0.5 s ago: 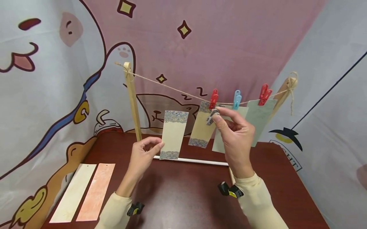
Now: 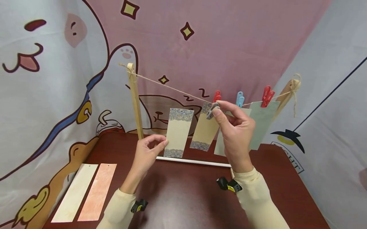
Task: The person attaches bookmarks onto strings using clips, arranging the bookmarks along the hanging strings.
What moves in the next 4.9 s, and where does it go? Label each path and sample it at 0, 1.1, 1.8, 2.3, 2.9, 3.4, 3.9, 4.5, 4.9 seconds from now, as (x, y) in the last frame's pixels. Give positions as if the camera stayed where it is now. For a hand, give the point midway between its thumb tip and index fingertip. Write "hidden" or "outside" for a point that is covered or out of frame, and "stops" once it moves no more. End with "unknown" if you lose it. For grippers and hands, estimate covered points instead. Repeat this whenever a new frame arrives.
cream bookmark with patterned ends: (178, 133) (185, 126) (185, 124) (188, 124) stops
gray clip: (212, 111) (207, 96) (203, 90) (198, 92) (198, 94) stops
left hand: (171, 141) (179, 134) (179, 132) (182, 132) (184, 132) (182, 134) (177, 138) (171, 152) (169, 155)
right hand: (220, 106) (214, 92) (209, 84) (203, 85) (201, 90) (209, 93) (214, 108) (223, 128) (227, 134)

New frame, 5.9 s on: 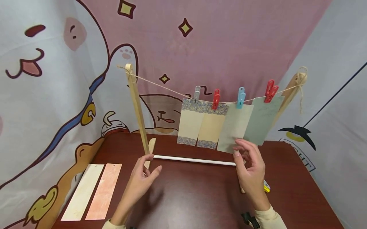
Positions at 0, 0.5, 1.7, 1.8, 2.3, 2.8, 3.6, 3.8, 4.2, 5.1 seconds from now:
salmon pink bookmark: (104, 191) (104, 191) (104, 191) (104, 191) (104, 191) (104, 191) (104, 191) (104, 191) (104, 191) (109, 184)
yellow clip: (267, 188) (267, 188) (267, 188) (267, 188) (267, 188) (267, 188) (267, 188) (267, 188) (259, 182) (256, 186)
left hand: (162, 162) (158, 164) (140, 168) (138, 170) (129, 176) (126, 181) (119, 185) (119, 187) (115, 190) (109, 194)
right hand: (240, 147) (248, 152) (264, 167) (265, 169) (267, 171) (264, 175) (263, 181) (264, 182) (265, 183) (260, 189)

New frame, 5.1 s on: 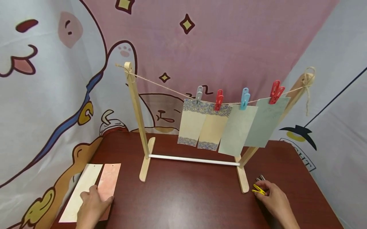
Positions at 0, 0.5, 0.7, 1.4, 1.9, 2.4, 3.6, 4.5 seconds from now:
salmon pink bookmark: (107, 187) (108, 189) (108, 191) (112, 197) (115, 192) (116, 192) (126, 181) (131, 171)
yellow clip: (259, 190) (258, 190) (256, 191) (255, 186) (257, 187) (258, 185) (236, 167) (215, 157)
left hand: (107, 195) (106, 201) (105, 202) (108, 195) (114, 190) (118, 186) (135, 170) (141, 160)
right hand: (260, 189) (258, 189) (256, 191) (259, 184) (261, 184) (263, 180) (242, 162) (223, 150)

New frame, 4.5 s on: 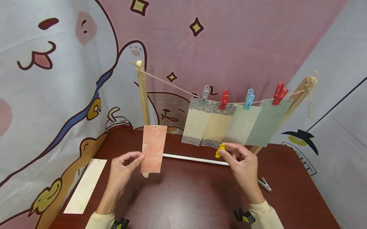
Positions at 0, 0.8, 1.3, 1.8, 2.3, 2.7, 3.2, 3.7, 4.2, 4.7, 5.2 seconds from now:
salmon pink bookmark: (154, 149) (163, 140) (165, 136) (169, 132) (171, 128) (171, 127) (173, 124) (175, 122) stops
yellow clip: (220, 151) (208, 135) (204, 126) (198, 116) (194, 109) (191, 100) (192, 92) (188, 87) (185, 86) (182, 90) (182, 93)
left hand: (146, 156) (155, 148) (158, 143) (162, 139) (164, 136) (165, 134) (167, 131) (168, 129) stops
right hand: (226, 149) (214, 133) (210, 123) (204, 114) (200, 106) (197, 97) (198, 87) (194, 80) (189, 79) (186, 84) (184, 86)

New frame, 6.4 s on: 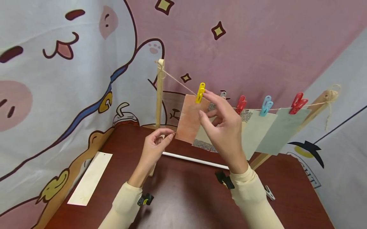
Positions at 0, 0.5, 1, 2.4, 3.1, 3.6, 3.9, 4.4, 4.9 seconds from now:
plain cream bookmark: (91, 178) (91, 178) (91, 178) (91, 178) (91, 178) (91, 178) (91, 178) (91, 178) (108, 166)
left hand: (177, 135) (173, 141) (168, 148) (149, 158) (128, 164) (119, 168) (114, 169) (105, 175) (99, 179)
right hand: (206, 104) (215, 117) (222, 128) (242, 156) (254, 170) (264, 177) (268, 180) (274, 186) (271, 189)

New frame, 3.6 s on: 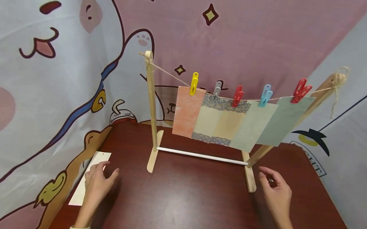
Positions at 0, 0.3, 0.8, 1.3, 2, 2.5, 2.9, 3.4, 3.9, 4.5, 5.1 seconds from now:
plain cream bookmark: (88, 174) (88, 174) (88, 174) (99, 169) (100, 172) (102, 177) (102, 183) (109, 176) (118, 168) (124, 160) (132, 160)
gray clip: (271, 181) (271, 181) (271, 181) (272, 184) (269, 187) (272, 189) (271, 185) (269, 181) (270, 175) (266, 170) (253, 158)
left hand: (116, 168) (111, 169) (104, 175) (98, 179) (93, 183) (95, 184) (93, 181) (100, 176) (106, 170) (112, 162) (124, 157)
right hand: (266, 170) (271, 173) (277, 179) (273, 181) (272, 189) (272, 190) (273, 181) (271, 179) (272, 173) (272, 165) (260, 151)

